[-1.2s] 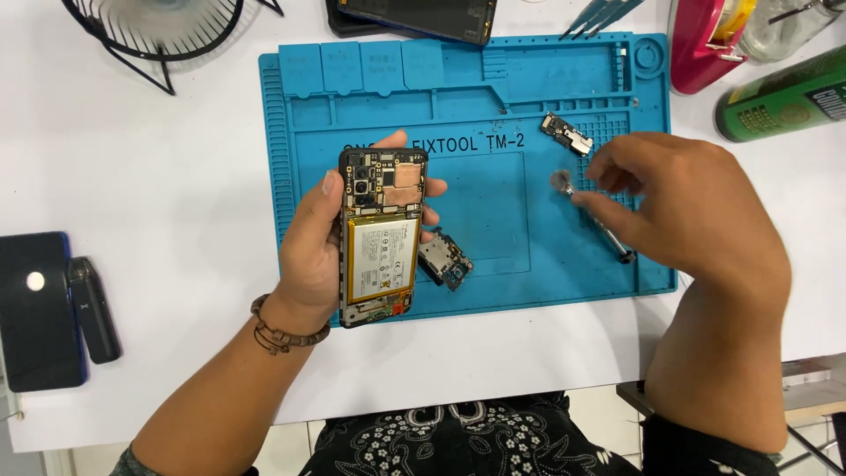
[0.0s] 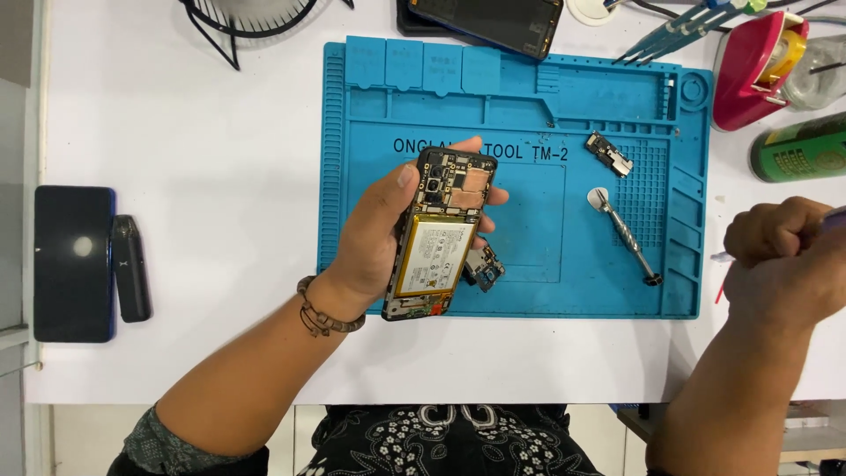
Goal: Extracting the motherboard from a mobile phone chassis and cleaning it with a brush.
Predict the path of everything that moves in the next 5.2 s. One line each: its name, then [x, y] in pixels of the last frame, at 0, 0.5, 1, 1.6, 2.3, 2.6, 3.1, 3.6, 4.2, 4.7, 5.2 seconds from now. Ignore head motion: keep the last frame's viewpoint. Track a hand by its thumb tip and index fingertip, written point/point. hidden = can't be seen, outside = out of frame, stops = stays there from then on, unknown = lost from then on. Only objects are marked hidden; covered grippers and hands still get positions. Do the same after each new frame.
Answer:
opened phone chassis with battery and motherboard: [439, 234] [438, 232] [441, 239] [448, 249] [454, 252] [459, 259] [461, 262] [463, 263] [465, 268] stops
toothbrush with purple bristles: [791, 235] [780, 249] [774, 249] [766, 243] [627, 210] [552, 235] [540, 234] [572, 196] [572, 194] [536, 244] [587, 202]
left hand: [410, 173]/[478, 145] [409, 170]/[476, 145] [415, 175]/[489, 155] [429, 182]/[501, 170] [440, 186]/[508, 176] [451, 194]/[514, 185] [458, 199]/[515, 192] [455, 197]/[517, 213] [458, 201]/[521, 215] [458, 203]/[520, 203] [457, 203]/[520, 223]
right hand: [832, 206]/[793, 258] [800, 199]/[797, 257] [838, 222]/[793, 263] [795, 267]/[750, 272] [641, 261]/[619, 201] [546, 225]/[547, 219] [521, 236]/[528, 229] [561, 190]/[573, 192] [561, 189]/[574, 191] [517, 253]/[522, 239] [570, 197]/[584, 199]

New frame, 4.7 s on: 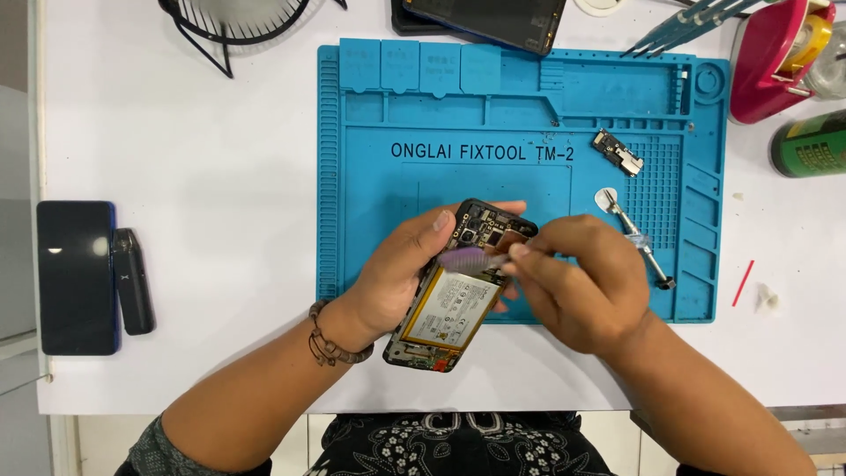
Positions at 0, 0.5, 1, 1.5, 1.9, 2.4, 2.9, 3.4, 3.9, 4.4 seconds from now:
toothbrush with purple bristles: [535, 254] [588, 210] [549, 238] [571, 233] [669, 179] [767, 182] [720, 202] [704, 209] [609, 224] [549, 231]
left hand: [451, 216]/[518, 211] [449, 215]/[517, 233] [448, 214]/[519, 209] [445, 216]/[523, 212] [440, 212]/[519, 204] stops
right hand: [516, 264]/[520, 249] [570, 204]/[585, 207] [529, 235]/[537, 231] [554, 234]/[568, 230] [687, 164]/[666, 153] [803, 191]/[755, 220] [826, 186]/[726, 226] [662, 186]/[696, 229] [621, 230]/[559, 211] [547, 223]/[542, 232]

